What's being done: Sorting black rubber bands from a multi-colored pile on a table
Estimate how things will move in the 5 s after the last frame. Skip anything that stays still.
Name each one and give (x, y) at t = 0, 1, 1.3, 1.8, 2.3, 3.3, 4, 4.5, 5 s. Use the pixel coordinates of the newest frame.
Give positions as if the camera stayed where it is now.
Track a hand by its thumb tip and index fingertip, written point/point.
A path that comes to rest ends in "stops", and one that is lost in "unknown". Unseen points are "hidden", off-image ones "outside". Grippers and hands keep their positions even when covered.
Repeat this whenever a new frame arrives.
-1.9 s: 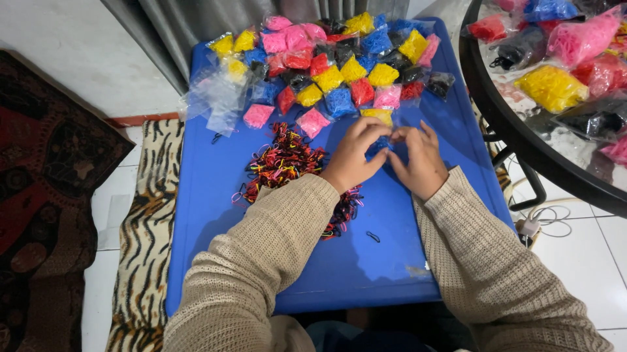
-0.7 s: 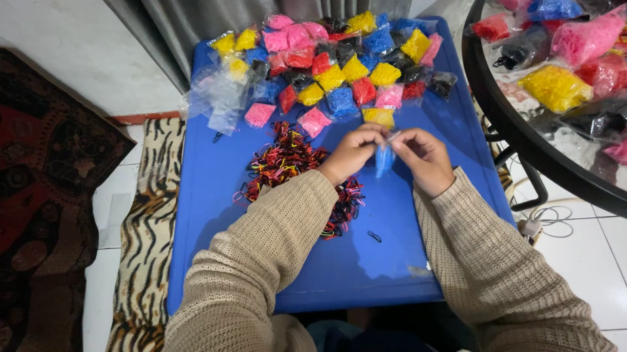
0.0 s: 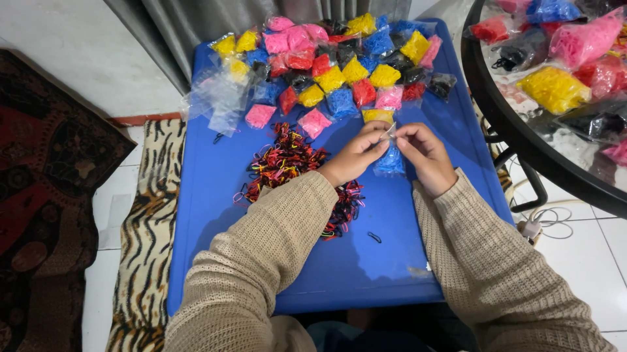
small clear bag of blue rubber bands: (390, 158) (380, 167) (375, 165) (377, 167) (388, 163) (393, 161) (394, 171) (396, 145) (407, 130)
left hand: (387, 144)/(390, 146) (386, 138)/(393, 147) (380, 134)/(385, 145) (388, 138)/(382, 152) (392, 145)/(389, 148) (391, 144)/(385, 156) (386, 143)/(382, 162) (394, 155)/(386, 135) (386, 148)/(380, 121)
right hand: (398, 139)/(394, 133) (394, 140)/(400, 132) (381, 156)/(381, 141) (382, 154)/(386, 157) (397, 142)/(395, 146) (397, 142)/(394, 144) (394, 151)/(387, 142) (403, 141)/(409, 119) (405, 136)/(415, 139)

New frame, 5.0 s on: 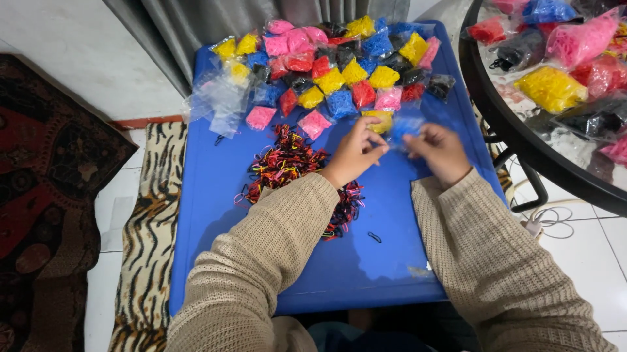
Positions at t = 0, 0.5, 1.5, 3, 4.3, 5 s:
small clear bag of blue rubber bands: (407, 131) (415, 114) stops
pile of multi-colored rubber bands: (295, 173) (295, 173) (295, 173) (288, 192) (295, 190) (289, 195)
left hand: (386, 149)/(380, 122) (381, 142)/(379, 124) (388, 147)/(395, 134) (279, 151)/(280, 125) (274, 146)/(282, 124) (222, 149)/(216, 140)
right hand: (405, 137)/(415, 139) (416, 138)/(417, 128) (384, 168)/(378, 151) (306, 218)/(296, 164) (286, 163)/(286, 130) (291, 176)/(280, 165)

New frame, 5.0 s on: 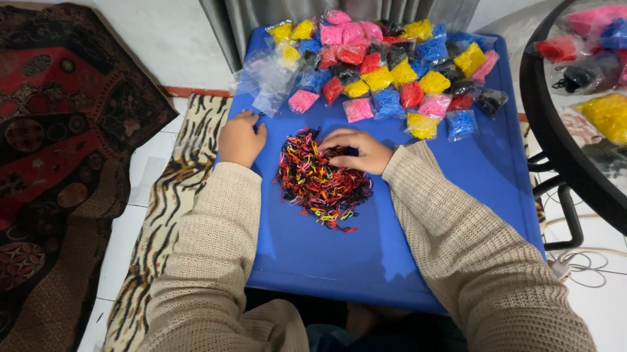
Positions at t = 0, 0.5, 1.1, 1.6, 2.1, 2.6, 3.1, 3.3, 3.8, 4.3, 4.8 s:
left hand: (262, 125)/(258, 116) (287, 127)/(283, 109) (312, 139)/(320, 138) (368, 207)/(373, 185) (358, 209)/(367, 167) (343, 199)/(358, 168) (361, 188)/(358, 181) (361, 186)/(359, 179) (363, 189)/(363, 175) (360, 186)/(362, 181) (362, 185)/(362, 181)
right hand: (328, 160)/(318, 148) (327, 160)/(316, 142) (343, 134)/(335, 125) (364, 127)/(354, 120) (380, 172)/(375, 164) (351, 206)/(360, 178) (360, 191)/(361, 182) (365, 189)/(365, 182) (372, 187)/(370, 178) (373, 186)/(366, 175) (368, 188)/(362, 177)

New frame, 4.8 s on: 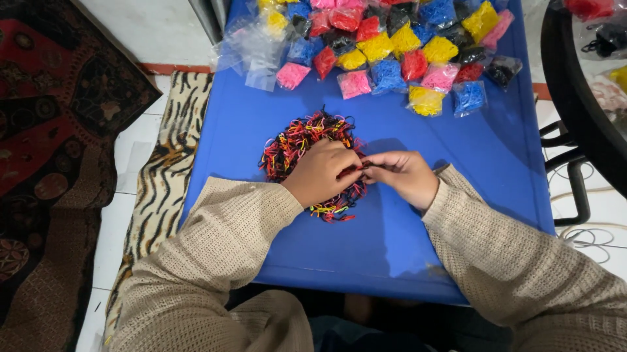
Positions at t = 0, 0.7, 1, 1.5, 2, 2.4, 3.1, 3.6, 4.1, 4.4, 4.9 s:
small bunch of black rubber bands: (365, 165) (369, 160) (372, 158) (372, 160) (372, 160) (403, 133) (394, 141) stops
left hand: (358, 169)/(358, 166) (360, 166)/(361, 157) (354, 168)/(360, 155) (360, 165)/(364, 160) (360, 166)/(362, 168) (358, 166)/(348, 169) (355, 174)/(364, 165) (348, 172)/(362, 158) (358, 179)/(360, 171) (356, 175)/(357, 170) (359, 189)/(369, 173)
right hand: (365, 172)/(359, 160) (374, 162)/(371, 152) (378, 159)/(374, 150) (378, 161)/(373, 153) (381, 161)/(375, 153) (410, 133)/(407, 124) (436, 139)/(412, 126) (374, 173)/(368, 160) (376, 173)/(377, 168) (374, 172)/(375, 170) (377, 169)/(374, 163)

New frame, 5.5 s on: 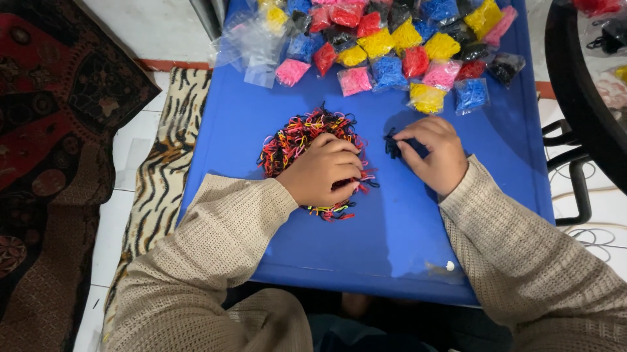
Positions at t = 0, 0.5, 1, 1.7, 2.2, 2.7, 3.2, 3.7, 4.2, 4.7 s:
small bunch of black rubber bands: (394, 145) hidden hidden (415, 134) stops
left hand: (360, 183)/(359, 179) (360, 190)/(369, 182) (349, 177)/(358, 167) (351, 179)/(353, 168) (350, 173)/(347, 166) (360, 177)/(354, 173) stops
right hand: (397, 142)/(396, 138) (382, 157)/(374, 146) (401, 142)/(396, 133) (357, 196)/(359, 192) (365, 186)/(366, 173) (368, 169)/(370, 164) (377, 163)/(374, 164) (379, 163)/(372, 161) (367, 175)/(365, 171) (373, 170)/(370, 163)

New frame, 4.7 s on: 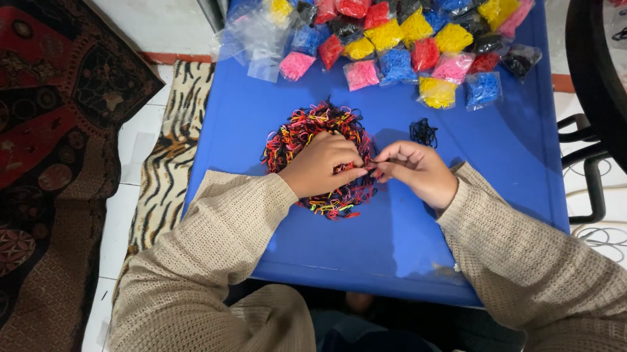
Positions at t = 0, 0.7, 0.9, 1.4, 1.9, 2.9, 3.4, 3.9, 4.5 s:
left hand: (364, 172)/(360, 169) (363, 164)/(367, 163) (361, 163)/(365, 157) (365, 168)/(366, 166) (365, 180)/(370, 175) (350, 169)/(361, 173) (347, 171)/(367, 174) (347, 170)/(368, 175) (357, 176)/(375, 180)
right hand: (379, 167)/(376, 161) (390, 157)/(386, 152) (393, 157)/(387, 151) (390, 157)/(380, 153) (392, 162)/(375, 157) (389, 172)/(388, 168) (392, 176)/(391, 167) (402, 160)/(401, 158) (392, 179)/(393, 175)

